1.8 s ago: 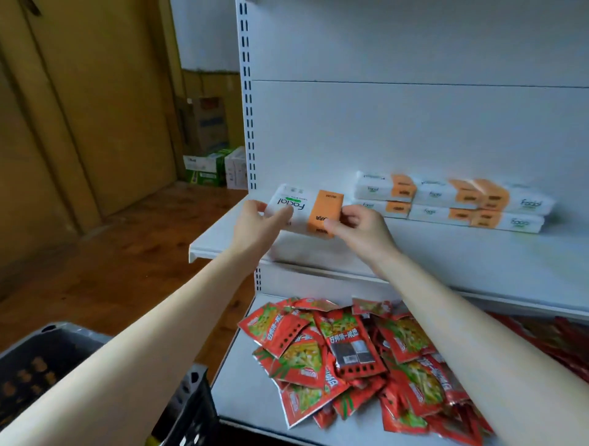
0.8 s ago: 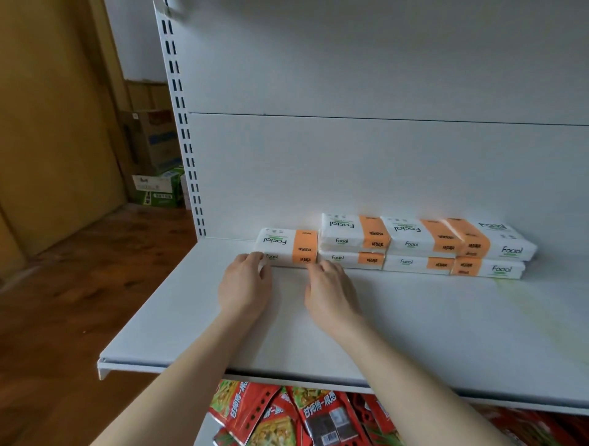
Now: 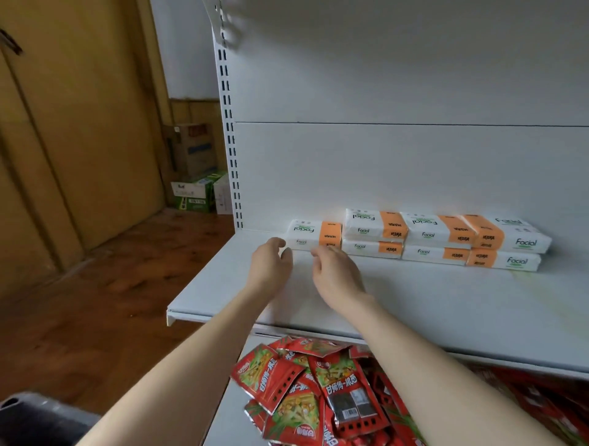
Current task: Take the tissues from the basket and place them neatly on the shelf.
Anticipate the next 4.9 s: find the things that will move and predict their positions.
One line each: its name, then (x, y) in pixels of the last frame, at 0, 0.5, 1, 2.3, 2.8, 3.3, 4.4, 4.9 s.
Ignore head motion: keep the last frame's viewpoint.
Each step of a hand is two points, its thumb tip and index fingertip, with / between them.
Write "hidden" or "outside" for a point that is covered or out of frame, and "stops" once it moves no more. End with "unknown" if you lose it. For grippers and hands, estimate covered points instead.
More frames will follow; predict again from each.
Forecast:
white and orange tissue pack: hidden outside outside outside (276, 277) (298, 236) (315, 221) (315, 221)
left hand: (283, 247)/(280, 238) outside/(65, 436) outside outside (237, 291)/(237, 279) (270, 250)/(271, 242) (288, 222)/(286, 224) (288, 233)/(294, 233)
right hand: (320, 256)/(313, 250) outside/(67, 437) outside (118, 405)/(140, 391) (319, 273)/(312, 283) (317, 253)/(328, 233) (338, 238)/(336, 233) (337, 254)/(334, 242)

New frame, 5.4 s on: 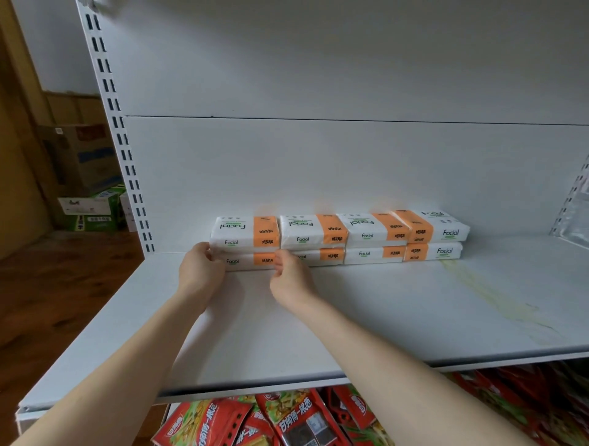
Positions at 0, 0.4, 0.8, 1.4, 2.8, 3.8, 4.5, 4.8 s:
white and orange tissue pack: (433, 251) (433, 251) (433, 251) (433, 251) (444, 254) (456, 254) (435, 251) (454, 260)
white and orange tissue pack: (431, 226) (431, 226) (431, 226) (431, 226) (444, 227) (453, 225) (431, 225) (444, 232)
left hand: (212, 259)/(219, 251) (221, 263)/(215, 252) (120, 345)/(126, 308) (304, 289)/(303, 269) (433, 255)/(424, 257) (445, 226)/(443, 243) (421, 247)/(431, 253) (441, 231)/(437, 254)
right hand: (279, 275)/(272, 258) (283, 270)/(269, 258) (150, 361)/(127, 346) (347, 293)/(329, 282) (464, 229)/(468, 236) (473, 230)/(470, 236) (454, 224)/(451, 236) (467, 229)/(467, 249)

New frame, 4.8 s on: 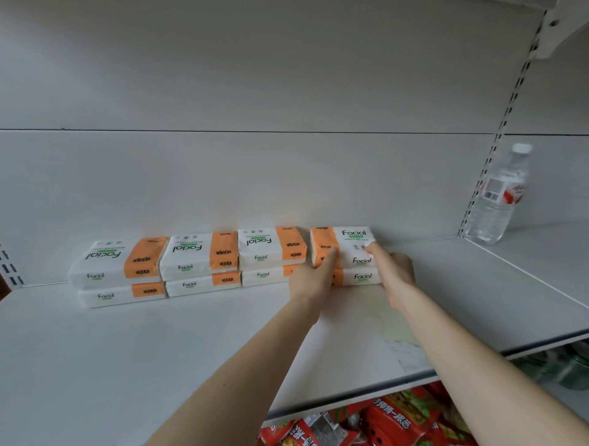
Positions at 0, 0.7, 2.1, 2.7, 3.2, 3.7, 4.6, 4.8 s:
white and orange tissue pack: (352, 276) (373, 307) (363, 280) (354, 258) (349, 260) (343, 267) stops
white and orange tissue pack: (344, 247) (380, 275) (358, 251) (371, 230) (366, 232) (337, 241) stops
left hand: (335, 248)/(329, 274) (355, 261)/(341, 262) (345, 262)/(336, 259) (361, 236)/(348, 248) (363, 234)/(357, 240) (334, 260)/(338, 257) (247, 267)/(254, 240) (240, 257)/(250, 236)
right hand: (362, 245)/(364, 264) (402, 246)/(387, 270) (393, 250)/(389, 267) (369, 244)/(360, 244) (390, 238)/(382, 253) (357, 233)/(352, 238) (276, 259)/(280, 261) (271, 237)/(276, 250)

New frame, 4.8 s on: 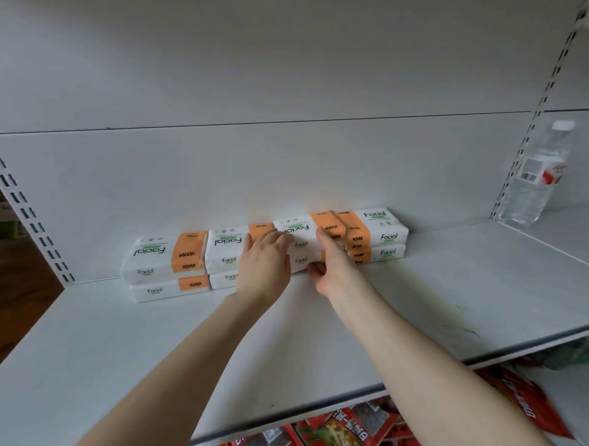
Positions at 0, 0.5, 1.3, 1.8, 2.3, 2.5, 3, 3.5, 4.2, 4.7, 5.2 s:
white and orange tissue pack: (169, 288) (169, 288) (169, 288) (169, 288) (169, 288) (169, 288) (169, 288) (171, 292) (132, 307) (108, 346) (125, 353)
white and orange tissue pack: (166, 257) (166, 257) (166, 257) (166, 257) (166, 257) (166, 257) (166, 257) (159, 263) (118, 273) (78, 312) (110, 317)
white and orange tissue pack: (225, 279) (225, 279) (225, 279) (225, 279) (225, 279) (225, 279) (225, 279) (240, 278) (212, 287) (183, 298) (188, 292)
white and orange tissue pack: (236, 246) (236, 246) (236, 246) (236, 246) (236, 246) (236, 246) (236, 246) (235, 250) (202, 258) (164, 271) (172, 265)
white and orange tissue pack: (307, 262) (319, 266) (324, 274) (322, 290) (312, 274) stops
white and orange tissue pack: (309, 234) (322, 234) (321, 237) (317, 257) (310, 247) stops
left hand: (282, 249)/(289, 228) (275, 229)/(279, 217) (310, 231)/(305, 241) (300, 259)/(300, 276) (291, 270)/(291, 276) (262, 278)/(257, 270) (136, 263)/(107, 263) (143, 268)/(143, 281) (97, 276)/(97, 282) (27, 313)/outside (35, 336)/(57, 341)
right hand: (310, 228)/(316, 240) (320, 236)/(323, 246) (354, 229)/(345, 243) (345, 243)/(337, 259) (348, 233)/(339, 250) (359, 240)/(353, 249) (253, 273)/(254, 224) (254, 271)/(248, 235) (223, 282)/(220, 240) (201, 287)/(196, 247) (194, 267)/(191, 270)

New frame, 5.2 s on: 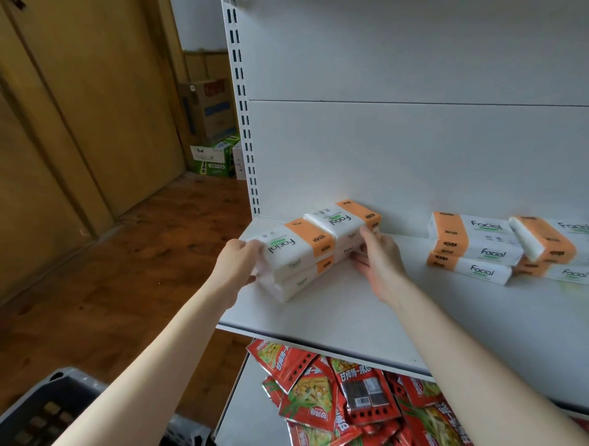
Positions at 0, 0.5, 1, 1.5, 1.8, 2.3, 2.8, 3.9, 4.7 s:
white and orange tissue pack: (299, 275) (319, 289) (355, 298) (375, 295) (371, 288) (358, 274) (334, 246) (334, 239) (341, 241)
white and orange tissue pack: (291, 246) (328, 259) (350, 264) (369, 262) (368, 256) (360, 245) (335, 219) (336, 214) (344, 215)
white and orange tissue pack: (348, 246) (325, 243) (303, 240) (304, 238) (304, 238) (305, 243) (278, 234) (280, 232) (283, 232)
white and orange tissue pack: (343, 221) (360, 219) (314, 217) (317, 217) (317, 217) (310, 214) (276, 208) (279, 207) (286, 208)
left hand: (256, 243)/(264, 251) (316, 213)/(312, 230) (311, 239)/(318, 241) (338, 245)/(328, 245) (336, 238)/(334, 240) (293, 214)/(290, 217) (258, 214)/(246, 211) (262, 223)/(255, 220) (446, 247)/(433, 241)
right hand: (358, 227)/(354, 229) (361, 227)/(359, 231) (349, 217)/(340, 231) (432, 271)/(427, 273) (390, 271)/(402, 278) (383, 253)/(383, 254) (362, 210)/(360, 222) (350, 239)/(370, 206) (478, 256)/(498, 237)

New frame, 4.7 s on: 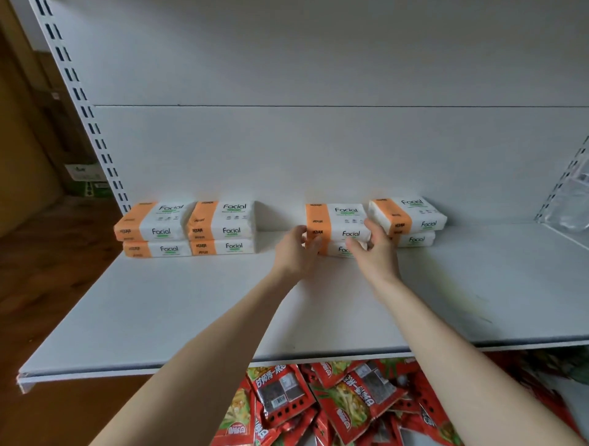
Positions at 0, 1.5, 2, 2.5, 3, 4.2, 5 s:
white and orange tissue pack: (337, 249) (279, 245) stops
white and orange tissue pack: (338, 223) (280, 219) stops
white and orange tissue pack: (411, 239) (411, 239) (403, 239) (357, 246) (345, 242) stops
white and orange tissue pack: (408, 214) (408, 214) (394, 214) (352, 219) (341, 216) stops
left hand: (319, 235)/(311, 232) (349, 231)/(349, 235) (383, 226)/(372, 230) (324, 238)/(319, 235) (331, 242)/(330, 247) (131, 247)/(117, 245) (118, 229)/(128, 233)
right hand: (345, 239)/(360, 219) (401, 233)/(395, 227) (426, 218)/(417, 218) (380, 225)/(378, 222) (368, 218)/(365, 219) (362, 218)/(357, 224) (375, 222)/(370, 220)

